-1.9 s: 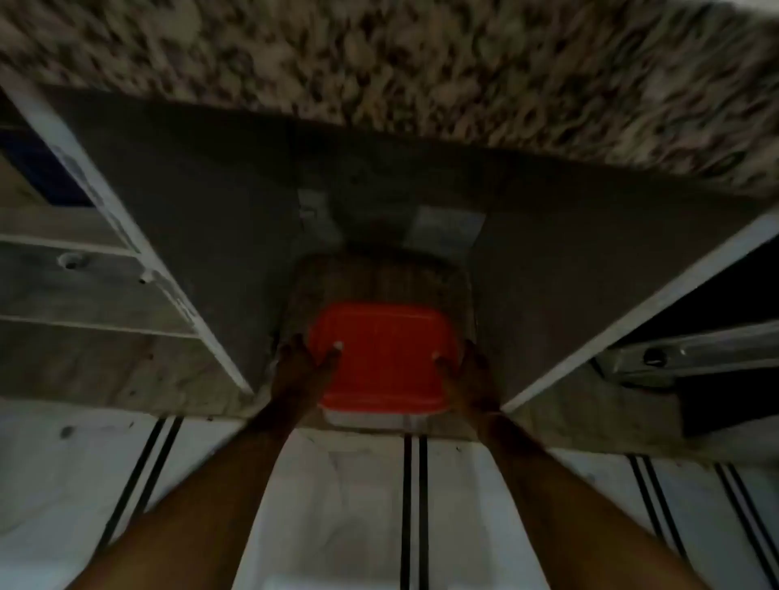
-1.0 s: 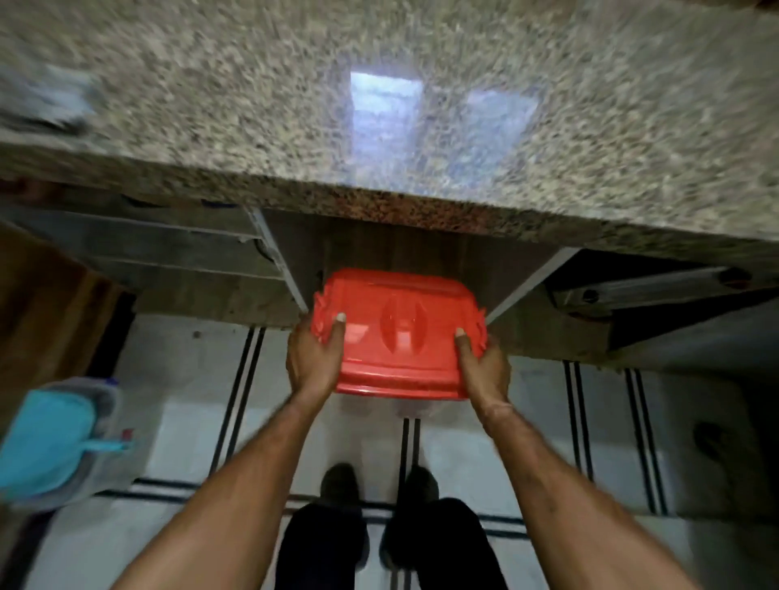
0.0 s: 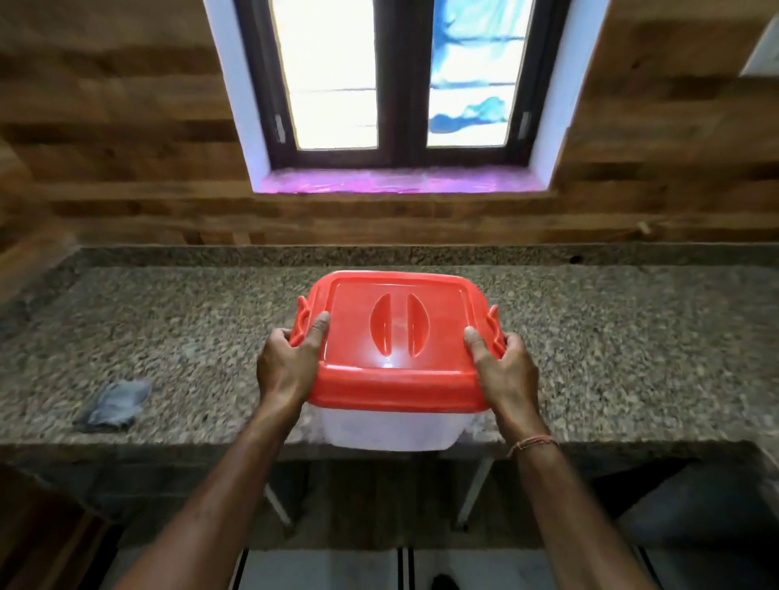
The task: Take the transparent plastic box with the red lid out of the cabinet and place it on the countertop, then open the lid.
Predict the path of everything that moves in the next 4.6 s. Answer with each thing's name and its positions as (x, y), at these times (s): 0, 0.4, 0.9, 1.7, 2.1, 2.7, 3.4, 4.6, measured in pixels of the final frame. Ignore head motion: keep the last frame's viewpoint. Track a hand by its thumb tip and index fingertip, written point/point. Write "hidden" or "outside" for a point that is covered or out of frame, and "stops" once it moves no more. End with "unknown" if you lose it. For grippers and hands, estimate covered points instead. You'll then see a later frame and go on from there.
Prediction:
transparent plastic box: (394, 420) (434, 332) (437, 327) (427, 330) (427, 330) (427, 330) (427, 330) (425, 285)
red plastic lid: (398, 336) (436, 267) (436, 266) (431, 268) (432, 264) (429, 237) (587, 242) (544, 339)
left hand: (321, 309)/(305, 334) (377, 258)/(360, 280) (366, 250)/(368, 285) (386, 256)/(374, 263) (387, 254)/(374, 261) (389, 234)/(362, 232) (509, 233)/(480, 243) (506, 261)/(487, 279)
right hand: (471, 325)/(489, 333) (482, 266)/(496, 279) (482, 253)/(495, 266) (511, 258)/(498, 290) (510, 250)/(501, 261) (486, 225)/(505, 232) (639, 253)/(645, 245) (582, 336)/(599, 332)

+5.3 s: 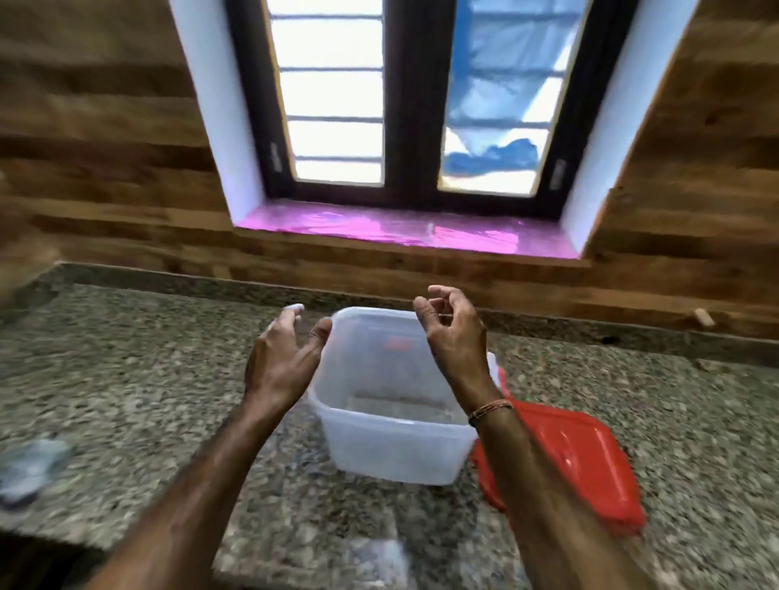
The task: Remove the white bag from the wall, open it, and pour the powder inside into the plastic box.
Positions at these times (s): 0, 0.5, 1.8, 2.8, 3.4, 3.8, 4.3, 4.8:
white zip bag: hidden outside outside outside (46, 378) (55, 413) outside outside
left hand: (327, 319)/(303, 306) outside outside outside (90, 347)/(58, 363) (85, 400)/(55, 418) (35, 368)/(18, 375) (70, 430)/(64, 426)
right hand: (418, 301)/(427, 294) (70, 204)/(104, 206) outside outside (241, 307)/(212, 309) (218, 360)/(217, 355) (24, 429)/(54, 416) (41, 404)/(61, 414)

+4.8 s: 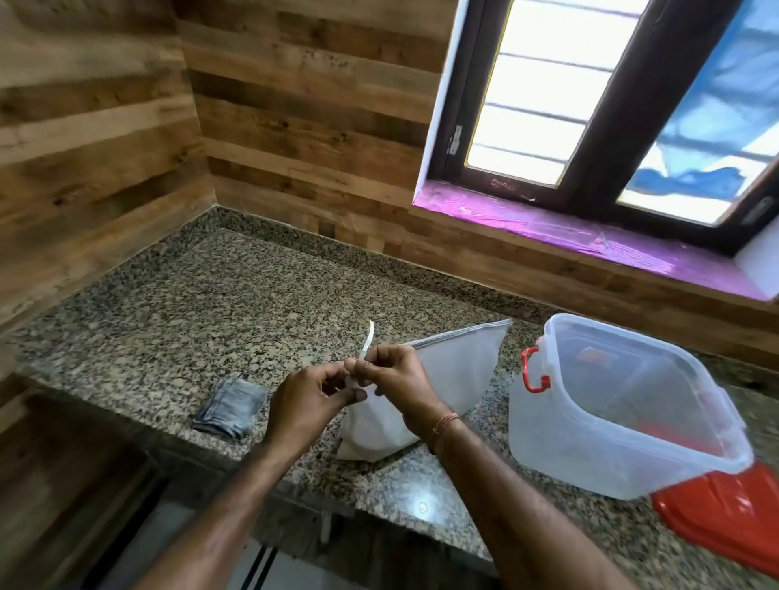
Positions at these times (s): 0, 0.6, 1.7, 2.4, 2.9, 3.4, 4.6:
white zip bag: (432, 383) (424, 399) (429, 381) (409, 390) (403, 393) stops
left hand: (367, 392)/(357, 386) (400, 388)/(387, 363) (393, 365)/(364, 377) (323, 395)/(300, 371) (332, 409)/(319, 393) (335, 418)/(332, 397) (345, 393)/(351, 398)
right hand: (346, 362)/(357, 374) (444, 333)/(455, 347) (503, 299)/(500, 303) (488, 310)/(482, 319) (477, 327)/(484, 326) (484, 337)/(489, 317) (474, 334)/(475, 333)

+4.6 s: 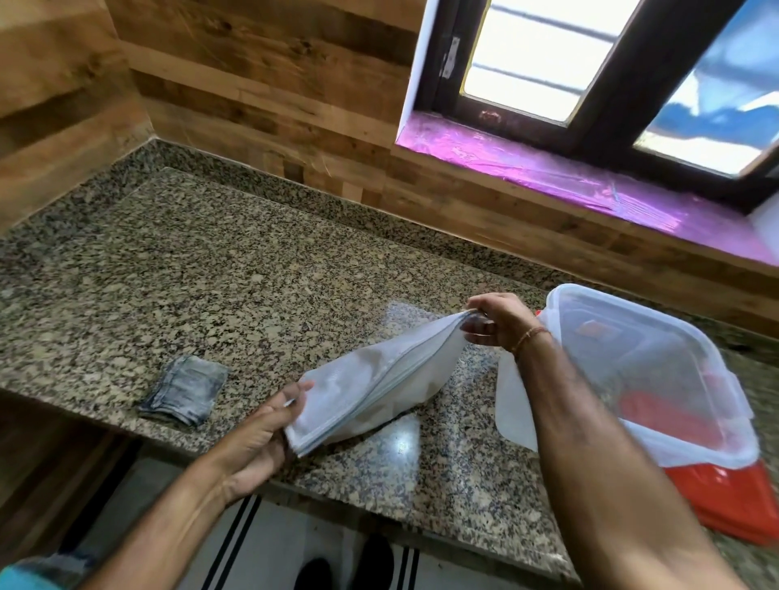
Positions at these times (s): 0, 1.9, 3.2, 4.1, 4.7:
white zip bag: (380, 381) (473, 260) (666, 335) (656, 352) (659, 350)
left hand: (310, 391)/(320, 387) (439, 249)/(438, 251) (644, 337)/(622, 313) (617, 320)/(610, 316) (614, 306)/(602, 289)
right hand: (464, 307)/(465, 307) (540, 223)/(544, 225) (709, 331)/(732, 300) (749, 303)/(695, 309) (754, 304)/(742, 293)

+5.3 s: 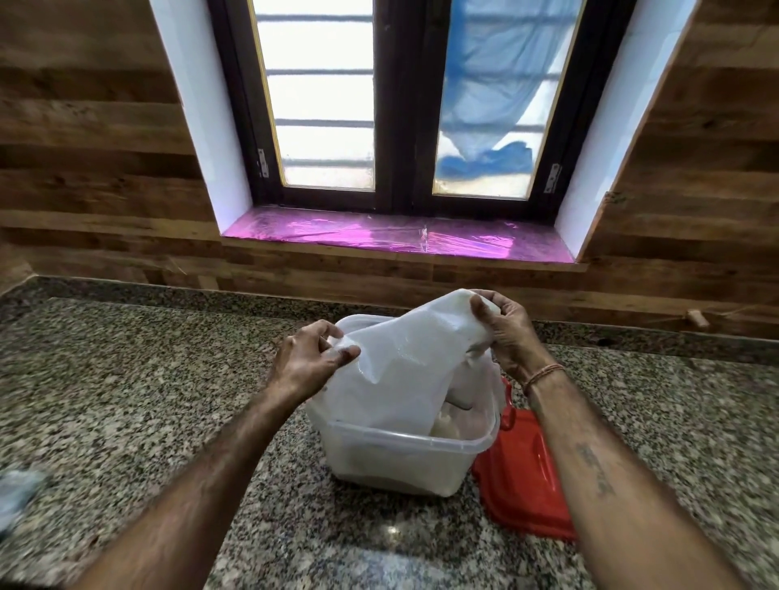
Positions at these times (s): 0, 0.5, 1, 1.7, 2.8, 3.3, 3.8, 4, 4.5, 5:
left hand: (356, 346)/(343, 337) (356, 329)/(340, 332) (360, 318)/(349, 321) (440, 305)/(433, 310) (465, 269)/(455, 272) (494, 260)/(478, 265) (457, 251)/(450, 259) (468, 251)/(459, 261) (445, 273)/(439, 279) (428, 286)/(416, 301)
right hand: (470, 298)/(467, 298) (470, 304)/(479, 303) (462, 307)/(469, 307) (495, 308)/(491, 310) (476, 321)/(477, 314) (467, 339)/(478, 339) (463, 356)/(476, 359) (464, 346)/(470, 340) (465, 322)/(467, 324) (475, 279)/(481, 298)

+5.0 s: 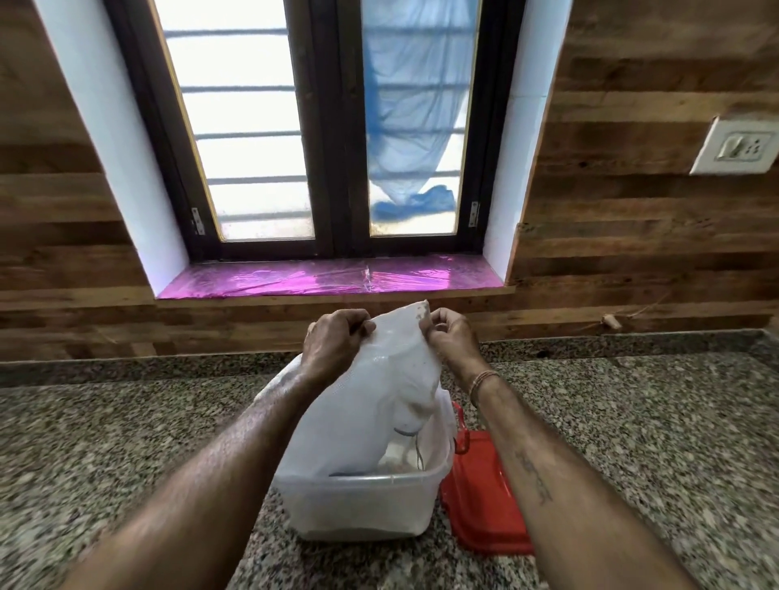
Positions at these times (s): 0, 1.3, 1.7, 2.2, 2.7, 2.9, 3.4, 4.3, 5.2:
white zip bag: (363, 395) (357, 388) (358, 389) (352, 390) (363, 388) (358, 383) (359, 374) (351, 370) (350, 371)
left hand: (371, 326)/(361, 342) (316, 368)/(303, 356) (303, 340)/(310, 337) (286, 330)/(266, 296) (304, 362)/(268, 314) (316, 371)/(315, 354) (296, 339)/(279, 339) (276, 347)/(274, 339) (275, 363)/(268, 363)
right hand: (414, 314)/(421, 330) (378, 323)/(387, 331) (368, 325)/(382, 331) (369, 326)/(380, 336) (380, 322)/(386, 335) (380, 315)/(387, 329) (444, 361)/(448, 357) (428, 379)/(428, 374) (424, 372)/(423, 358)

